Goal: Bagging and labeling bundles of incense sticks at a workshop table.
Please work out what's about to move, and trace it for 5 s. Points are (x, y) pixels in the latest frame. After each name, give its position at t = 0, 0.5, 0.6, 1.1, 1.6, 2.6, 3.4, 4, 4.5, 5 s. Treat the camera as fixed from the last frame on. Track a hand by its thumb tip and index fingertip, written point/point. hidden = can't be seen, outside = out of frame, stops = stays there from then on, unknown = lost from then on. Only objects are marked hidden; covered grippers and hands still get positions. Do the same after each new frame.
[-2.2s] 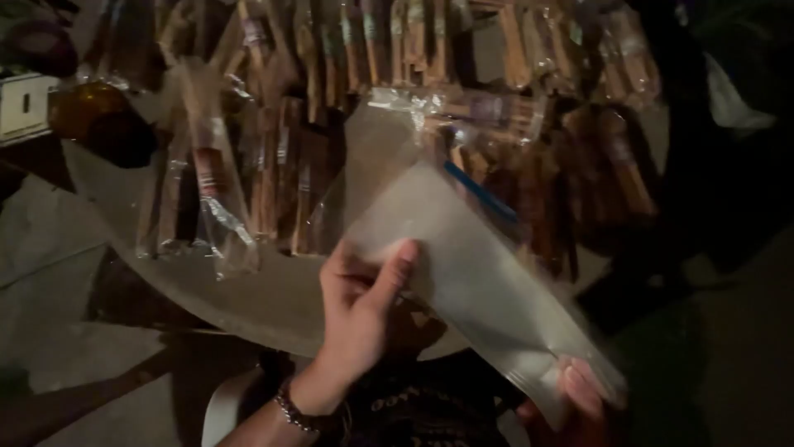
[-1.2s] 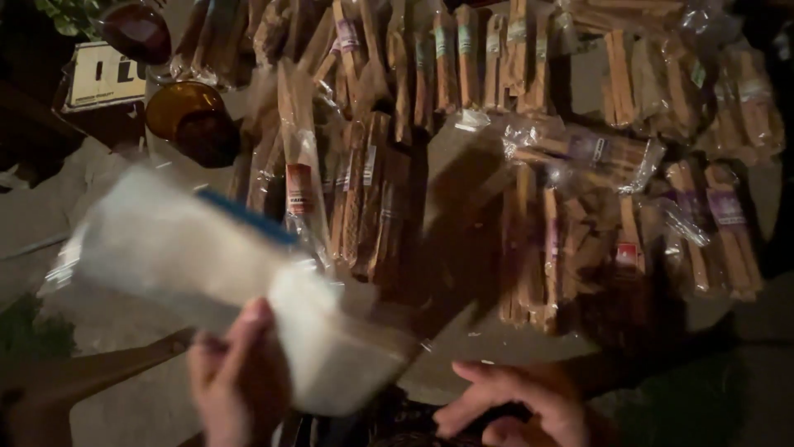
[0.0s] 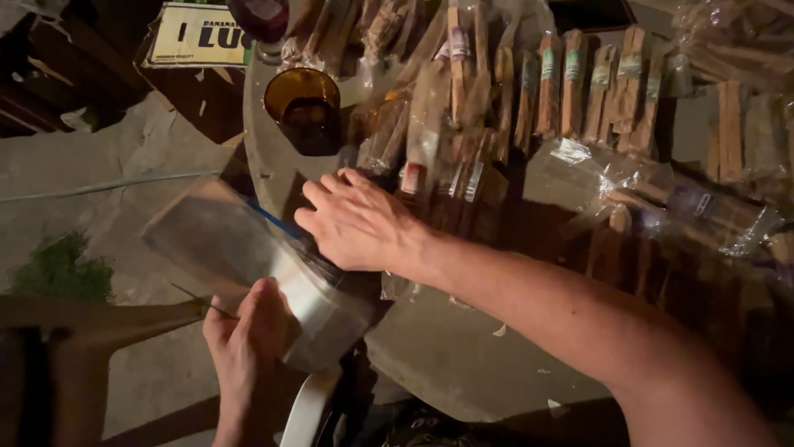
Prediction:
stack of clear plastic bags: (254, 271) (289, 272) (299, 270) (320, 281) (338, 267) (357, 261) (369, 255) (440, 258) stops
long clear bag with red label: (413, 174) (436, 156) (435, 161) (435, 161) (435, 161) (439, 142) (438, 131) (453, 130) stops
packs of dark incense sticks: (378, 149) (397, 137) (400, 148) (400, 148) (400, 148) (392, 139) (390, 131) (401, 139) stops
left hand: (269, 278)/(256, 323) (290, 286)/(264, 327) (296, 277)/(276, 316) (302, 283)/(294, 309) (319, 266)/(303, 262) (340, 242)/(333, 243) (321, 251)/(322, 259) outside/(585, 440) (530, 259)/(547, 252) (613, 206)/(636, 198)
right hand: (327, 218)/(331, 228) (324, 228)/(324, 196) (338, 271)/(321, 225) (391, 258)/(357, 236) (403, 311)/(373, 285) (367, 224)/(359, 218) (369, 213)/(352, 201) (486, 356)/(425, 335) outside (646, 429)/(663, 406)

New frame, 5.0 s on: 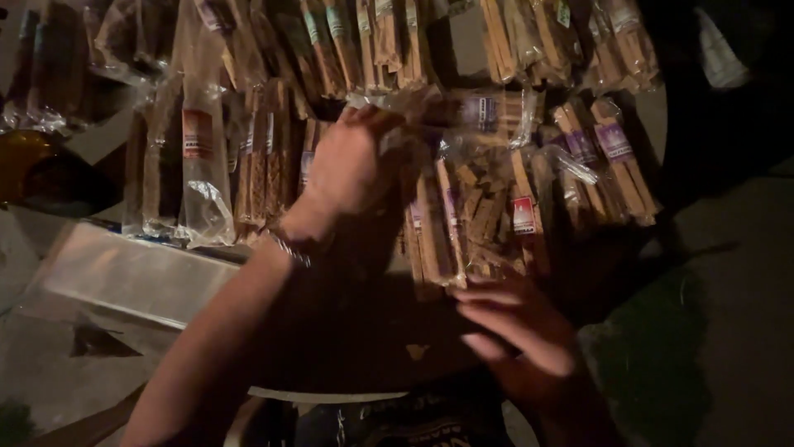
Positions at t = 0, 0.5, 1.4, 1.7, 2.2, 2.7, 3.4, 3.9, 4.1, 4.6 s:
purple-labeled pack of sticks: (450, 217) (450, 217) (450, 217) (450, 217) (450, 217) (450, 217) (443, 192) (422, 101) (421, 95) (408, 114)
left hand: (390, 144)/(407, 128) (449, 299)/(453, 213) (338, 230)/(365, 198) (208, 317)/(169, 289) (431, 426)/(458, 341) (379, 175)/(381, 155) (410, 69)/(406, 64) outside outside (402, 17)/outside
right hand: (463, 336)/(460, 310) (486, 269)/(478, 224) (489, 288)/(501, 236) (421, 347)/(425, 296) (422, 293)/(345, 290) (699, 237)/(653, 271) (418, 131)/(425, 58) (443, 111)/(404, 106) (424, 110)/(433, 87) (483, 92)/(468, 95)

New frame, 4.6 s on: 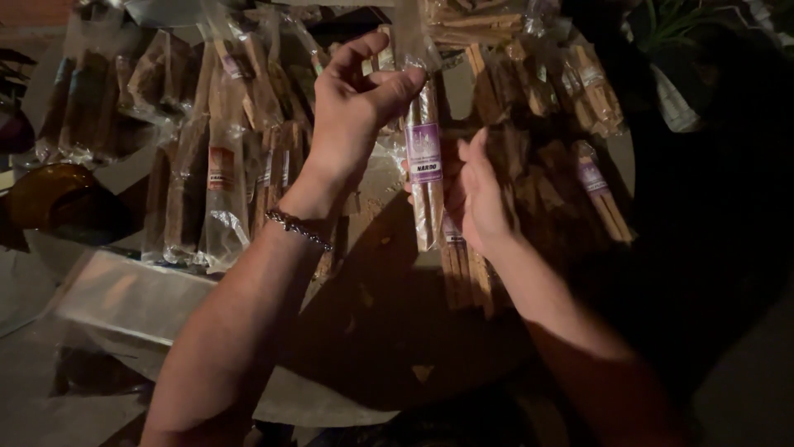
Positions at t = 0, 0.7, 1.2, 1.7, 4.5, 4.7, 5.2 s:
purple-labeled pack of sticks: (424, 155) (426, 160) (475, 158) (480, 248) (480, 239) stops
clear bag of wood chips: hidden hidden hidden hidden (328, 234) (383, 241) (416, 265)
left hand: (416, 78)/(389, 41) outside (468, 116)/(470, 119) (464, 203)/(462, 188) (334, 175)/(342, 196) (384, 177)/(392, 208) (436, 259)/(423, 254)
right hand: (482, 138)/(464, 139) (421, 200)/(417, 167) (470, 186)/(462, 165) (508, 284)/(512, 217) (632, 438)/(650, 332) (482, 293)/(490, 191) (410, 189)/(388, 201)

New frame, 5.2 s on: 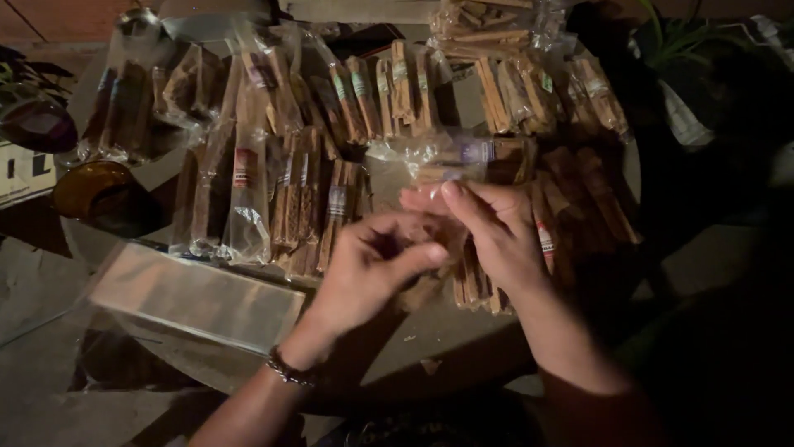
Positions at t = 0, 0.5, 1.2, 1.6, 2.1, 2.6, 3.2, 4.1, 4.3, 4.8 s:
clear bag of wood chips: (428, 255) (452, 321) (310, 356) (328, 358) (325, 355) (379, 323) (328, 348) (336, 335) (343, 339) (449, 317)
red-labeled bag of wood pieces: (545, 242) (545, 242) (545, 242) (545, 242) (545, 242) (545, 242) (545, 242) (562, 231) (565, 224) (518, 252)
left hand: (447, 245)/(435, 242) (473, 332)/(481, 313) (265, 301)/(286, 308) (294, 310)/(313, 315) (300, 308)/(321, 318) (368, 286)/(379, 294) (295, 300)/(305, 311) (329, 293)/(327, 303) (328, 294)/(322, 303) (446, 285)/(450, 287)
right hand: (424, 179)/(404, 191) (472, 283)/(436, 281) (531, 178)/(530, 155) (473, 145)/(478, 138) (455, 102)/(455, 108) (494, 125)/(492, 108) (536, 237)/(558, 225) (611, 143)/(599, 148) (624, 140)/(610, 148) (513, 217)/(506, 212)

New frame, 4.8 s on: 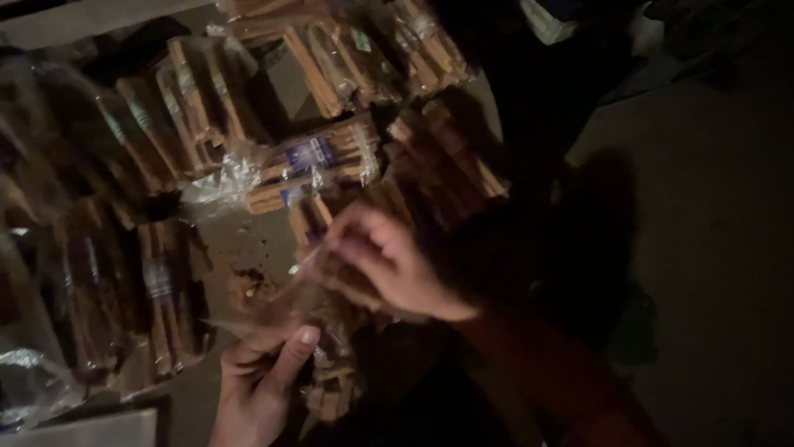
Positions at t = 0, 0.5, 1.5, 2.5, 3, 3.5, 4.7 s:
clear bag of wood chips: (325, 366) (326, 356) (329, 295) hidden hidden (347, 212) (327, 287)
red-labeled bag of wood pieces: (354, 283) (382, 311) (386, 264) hidden hidden hidden hidden
long clear bag with red label: outside outside outside outside outside outside (48, 362)
left hand: (310, 332)/(318, 329) (309, 310)/(318, 294) (328, 226)/(342, 238) outside outside outside (50, 418)/outside
right hand: (340, 239)/(329, 237) (383, 270)/(381, 259) (426, 233)/(427, 195) unknown

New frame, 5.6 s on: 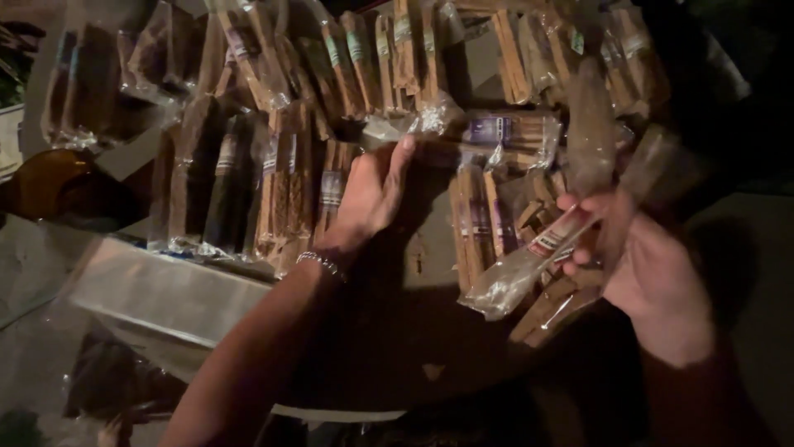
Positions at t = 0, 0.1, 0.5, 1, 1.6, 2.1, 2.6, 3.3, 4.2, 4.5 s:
long clear bag with red label: (558, 233) (563, 235) (569, 236) (570, 237) (568, 235) (567, 235) (567, 237) (582, 229) (577, 238) (559, 234)
left hand: (410, 134)/(431, 159) (409, 136)/(439, 161) (406, 200)/(402, 217) (425, 233)/(414, 185) (462, 245)/(425, 181) (461, 232)/(446, 181) (458, 245)/(423, 170) (388, 254)/(361, 303) (403, 193)/(400, 249) (428, 189)/(431, 247)
right hand: (620, 207)/(582, 208) (626, 212)/(586, 210) (639, 211)/(599, 213) (641, 210)/(603, 213) (643, 206)/(598, 208) (643, 205)/(601, 209) (645, 207)/(600, 212) (673, 203)/(625, 200) (660, 207)/(619, 210) (640, 201)/(597, 208)

